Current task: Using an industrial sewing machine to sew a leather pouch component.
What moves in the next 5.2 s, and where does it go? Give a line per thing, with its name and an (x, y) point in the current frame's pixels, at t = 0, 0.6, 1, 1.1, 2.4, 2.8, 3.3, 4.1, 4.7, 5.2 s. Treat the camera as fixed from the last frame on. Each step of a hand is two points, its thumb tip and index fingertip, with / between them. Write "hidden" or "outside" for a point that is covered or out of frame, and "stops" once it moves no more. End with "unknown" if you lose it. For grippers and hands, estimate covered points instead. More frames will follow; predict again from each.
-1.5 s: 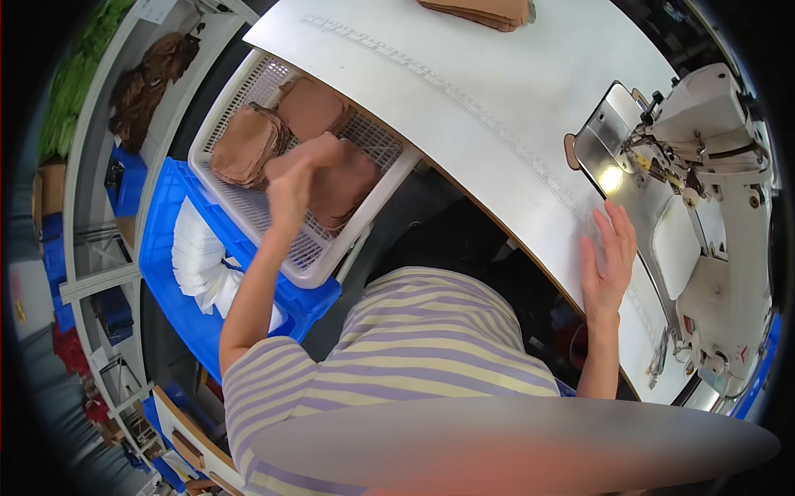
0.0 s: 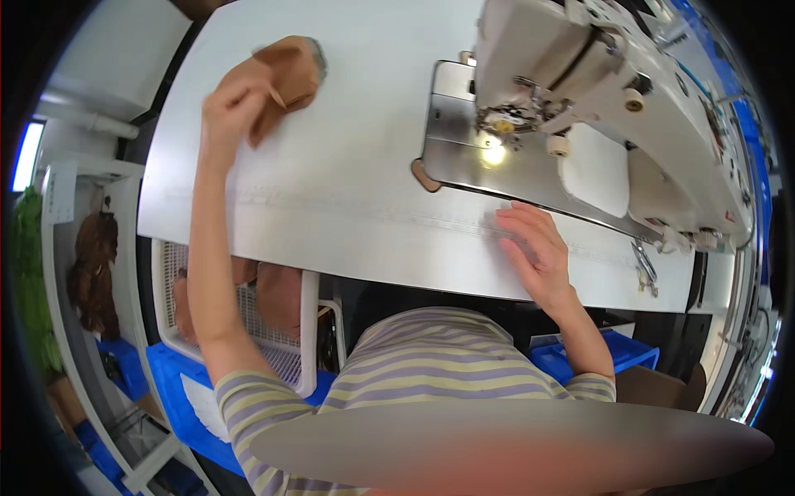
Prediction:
brown leather panel: (273, 84) (525, 232) (547, 223) (524, 235) (474, 301) (427, 229) stops
white lining sheet: (595, 169) (578, 169) (649, 193) (652, 204) (440, 218) (440, 218) hidden hidden hidden hidden
left hand: (269, 95)/(281, 93) (517, 231)/(519, 229) (550, 213)/(536, 213) (531, 215)/(518, 225) (426, 320)/(451, 281) (385, 221)/(390, 201) (383, 222)/(389, 207) (376, 220)/(384, 206) (377, 220)/(383, 207) (371, 216)/(375, 202)
right hand: (512, 235)/(508, 215) (584, 183)/(579, 188) (658, 199)/(654, 191) (645, 232)/(642, 223) (498, 303)/(478, 271) (468, 231)/(475, 182) (482, 223)/(480, 203) stops

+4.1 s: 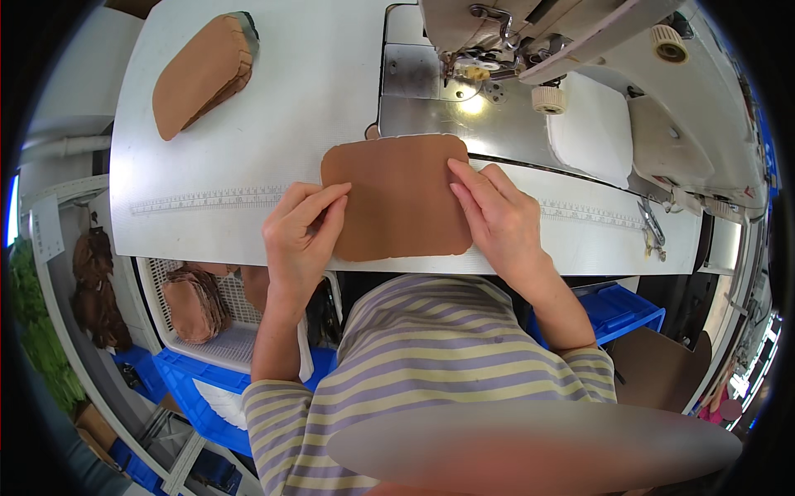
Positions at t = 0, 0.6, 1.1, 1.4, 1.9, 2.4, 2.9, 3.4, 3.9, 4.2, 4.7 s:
brown leather panel: (397, 197) (395, 197) (397, 196) (397, 194) (397, 193) (378, 133) (378, 125) (377, 117) (379, 103) (379, 104) (380, 83)
left hand: (339, 200)/(344, 182) (340, 199)/(343, 185) (332, 196)/(335, 179) (332, 192)/(338, 175) (334, 191)/(339, 168) (414, 145)/(415, 89) (423, 117)/(437, 87) (418, 108)/(438, 78) (380, 169)/(414, 142) (396, 156)/(419, 138) (394, 140)/(427, 117)
right hand: (456, 187)/(456, 164) (453, 187)/(453, 163) (455, 184)/(455, 160) (462, 181)/(457, 157) (471, 191)/(465, 157) (486, 135)/(479, 108) (474, 123)/(450, 102) (471, 118)/(450, 92) (484, 130)/(463, 108) (481, 133)/(457, 111) (473, 138)/(450, 120)

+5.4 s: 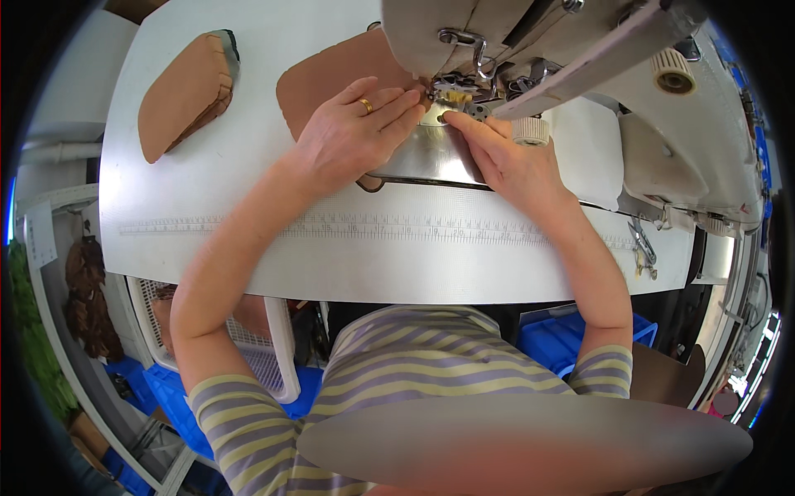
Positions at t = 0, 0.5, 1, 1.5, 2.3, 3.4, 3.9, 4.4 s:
brown leather panel: (349, 91) (345, 107) (363, 147) (370, 129) (352, 83) (355, 129) (357, 100) (343, 111)
left hand: (392, 131)/(418, 105) (402, 132)/(419, 98) (369, 203)/(389, 177) (376, 196)/(405, 174) (389, 132)/(414, 99) (369, 185)/(400, 158) (378, 151)/(410, 123) (401, 136)/(417, 100)
right hand: (467, 136)/(452, 122) (470, 137)/(452, 116) (461, 143)/(442, 120) (456, 168)/(430, 146) (467, 136)/(447, 116) (448, 168)/(429, 143) (447, 152)/(429, 129) (461, 140)/(443, 117)

